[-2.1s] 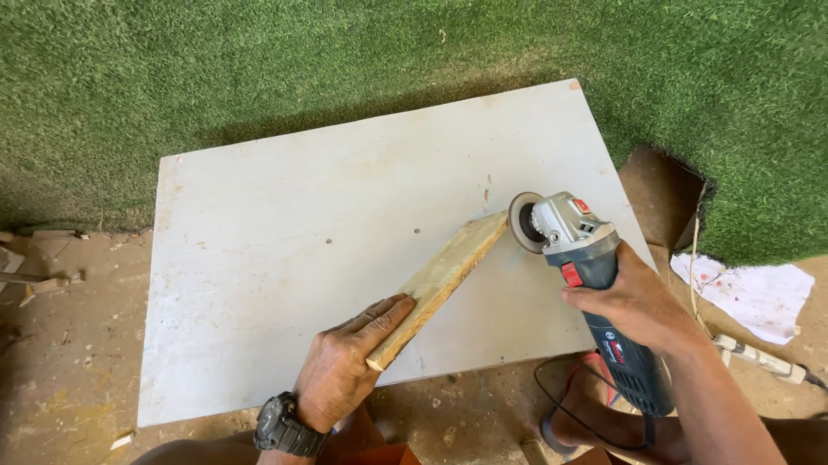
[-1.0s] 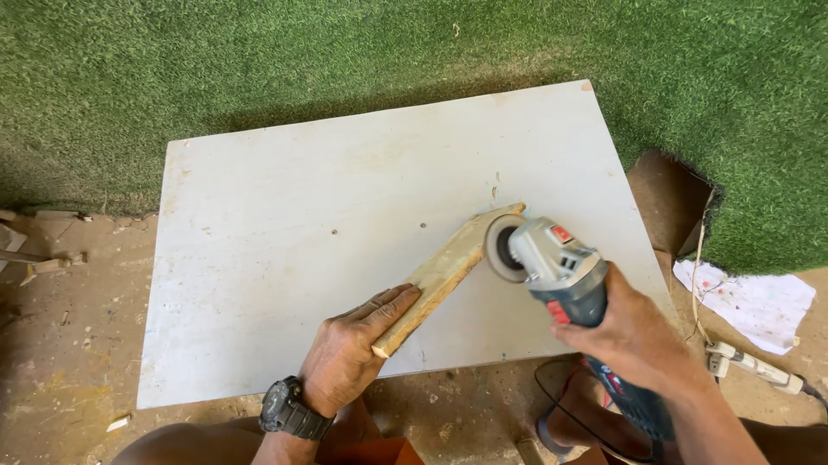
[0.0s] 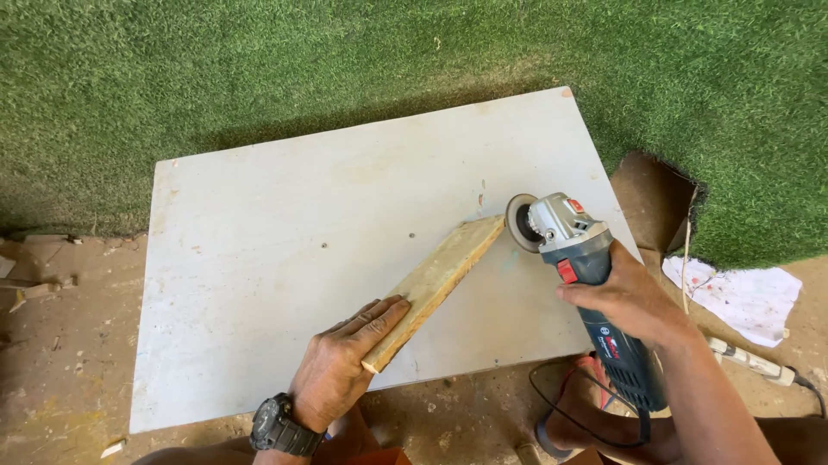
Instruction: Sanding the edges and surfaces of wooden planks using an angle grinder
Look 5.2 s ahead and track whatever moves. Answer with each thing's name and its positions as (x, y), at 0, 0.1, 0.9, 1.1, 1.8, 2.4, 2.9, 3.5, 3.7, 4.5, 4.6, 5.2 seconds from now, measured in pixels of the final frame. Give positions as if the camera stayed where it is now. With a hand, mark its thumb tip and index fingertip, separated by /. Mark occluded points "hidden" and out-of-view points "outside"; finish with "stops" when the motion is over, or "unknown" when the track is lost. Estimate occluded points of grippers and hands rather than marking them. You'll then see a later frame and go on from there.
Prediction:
blue and silver angle grinder: (591, 282) (591, 283) (623, 287) (640, 288) (604, 308) (588, 320) (573, 330) (555, 364) (567, 337) (573, 341) (561, 356) (554, 372)
pale wooden plank: (433, 284) (433, 285) (379, 264) (371, 269) (392, 244) (418, 244) (467, 250) (483, 243) (480, 240) stops
left hand: (358, 355)/(403, 304) (362, 348)/(402, 302) (349, 309)/(314, 277) (323, 320)/(261, 301) (369, 316)/(352, 289) (400, 311)/(382, 283) (415, 322)/(423, 277) (419, 307)/(432, 269) (419, 318)/(433, 273) (421, 315)/(430, 274) (422, 312)/(431, 275) (425, 306)/(433, 274)
right hand: (559, 292)/(576, 246) (559, 293)/(579, 247) (586, 287)/(599, 254) (605, 286)/(616, 258) (573, 313)/(587, 281) (557, 326)/(570, 305) (542, 342)/(545, 291) (523, 383)/(554, 334) (537, 356)/(568, 299) (538, 358)/(579, 314) (530, 377)/(557, 310) (525, 388)/(555, 330)

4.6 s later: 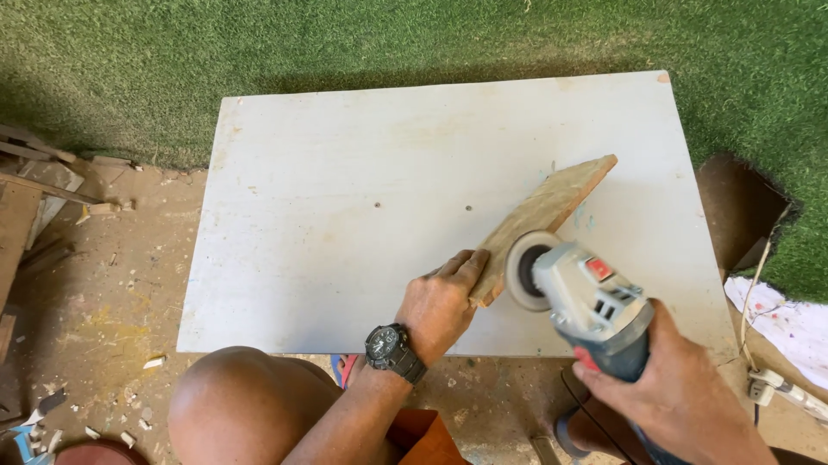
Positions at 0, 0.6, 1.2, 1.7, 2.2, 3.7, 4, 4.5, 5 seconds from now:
blue and silver angle grinder: (617, 358) (605, 373) (606, 373) (607, 373) (640, 326) (660, 291) (615, 329) (665, 292) (642, 325)
pale wooden plank: (537, 223) (539, 222) (536, 220) (534, 219) (525, 232) (499, 258) (495, 253) (475, 261) (470, 275)
left hand: (469, 289)/(484, 252) (473, 282)/(487, 251) (470, 285)/(483, 252) (477, 281)/(483, 250) (448, 296)/(474, 258) (425, 324)/(453, 276) (411, 329)/(448, 271) (427, 314)/(429, 279) (422, 323)/(441, 280)
right hand: (579, 373)/(619, 310) (571, 383)/(613, 330) (569, 386)/(611, 337) (571, 387)/(609, 329) (601, 339)/(649, 296) (623, 299)/(666, 254) (579, 351)/(611, 284) (623, 294)/(653, 256) (607, 339)/(642, 283)

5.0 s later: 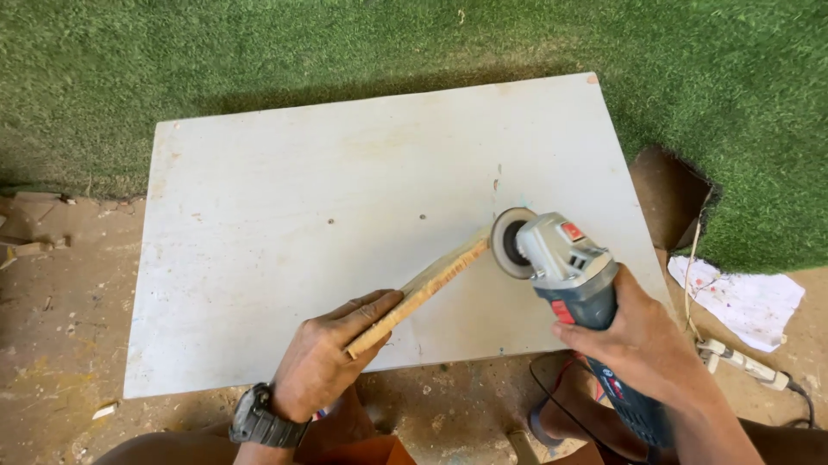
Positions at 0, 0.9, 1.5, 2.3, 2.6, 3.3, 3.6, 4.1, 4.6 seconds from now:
blue and silver angle grinder: (591, 315) (593, 307) (600, 289) (552, 330) (541, 344) (523, 360) (574, 318) (611, 285) (629, 279)
pale wooden plank: (427, 284) (424, 286) (428, 279) (428, 279) (428, 280) (433, 275) (431, 279) (430, 275) (344, 239)
left hand: (383, 337)/(398, 292) (359, 346)/(395, 295) (362, 342)/(391, 295) (366, 337)/(390, 292) (369, 338)/(392, 292) (366, 339)/(397, 294) (366, 341)/(394, 294) (371, 333)/(391, 294) (306, 316)/(330, 265)
right hand: (560, 333)/(588, 275) (553, 323)/(585, 267) (567, 301)/(599, 252) (521, 352)/(547, 296) (511, 363)/(543, 317) (494, 379)/(525, 327) (540, 337)/(566, 275) (573, 292)/(595, 241) (592, 282)/(613, 256)

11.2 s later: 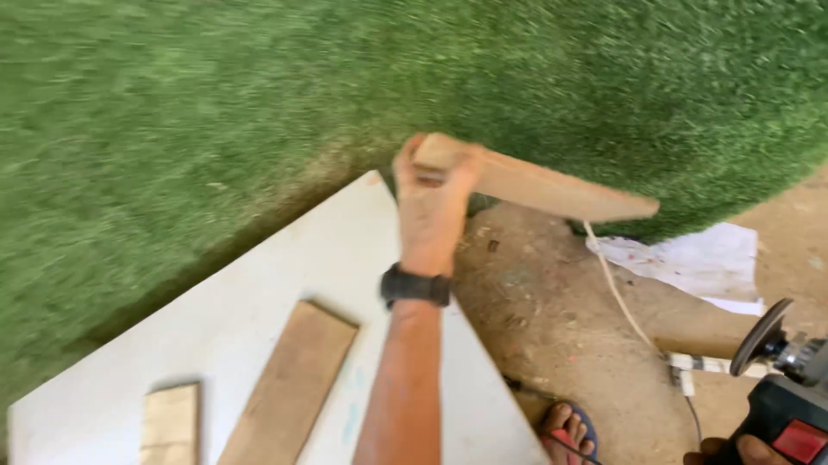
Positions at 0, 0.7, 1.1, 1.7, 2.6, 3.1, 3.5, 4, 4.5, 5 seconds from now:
blue and silver angle grinder: hidden outside outside outside (453, 464) (463, 447) outside outside (448, 452) (426, 443)
orange-brown knotty wooden plank: (533, 185) (381, 460) outside (346, 444) (343, 451) (332, 462) (333, 460) stops
left hand: (475, 159)/(415, 145) outside outside outside outside outside outside outside outside outside

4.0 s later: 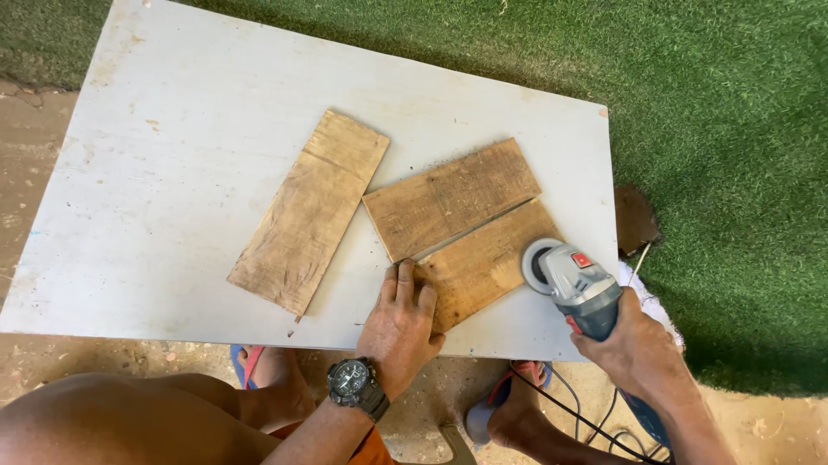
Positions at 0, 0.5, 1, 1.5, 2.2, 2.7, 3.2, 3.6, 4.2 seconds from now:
blue and silver angle grinder: (599, 324) (607, 304) (598, 290) (575, 296) (575, 282) (552, 305) (570, 307) (562, 300) (554, 301)
orange-brown knotty wooden plank: (489, 265) (488, 263) (487, 263) (486, 264) (488, 262) (490, 264) (493, 278) stops
left hand: (441, 337)/(427, 289) (441, 338)/(428, 288) (443, 340)/(423, 301) (442, 341)/(423, 304) (445, 340)/(426, 306) (446, 340)/(429, 314) (452, 352)/(437, 321) stops
right hand: (573, 333)/(615, 305) (579, 320)/(614, 290) (569, 306)/(607, 274) (551, 319)/(585, 271) (552, 306)/(585, 261) (531, 327)/(564, 285) (546, 330)/(584, 297) (539, 326)/(572, 279) (531, 322)/(567, 284)

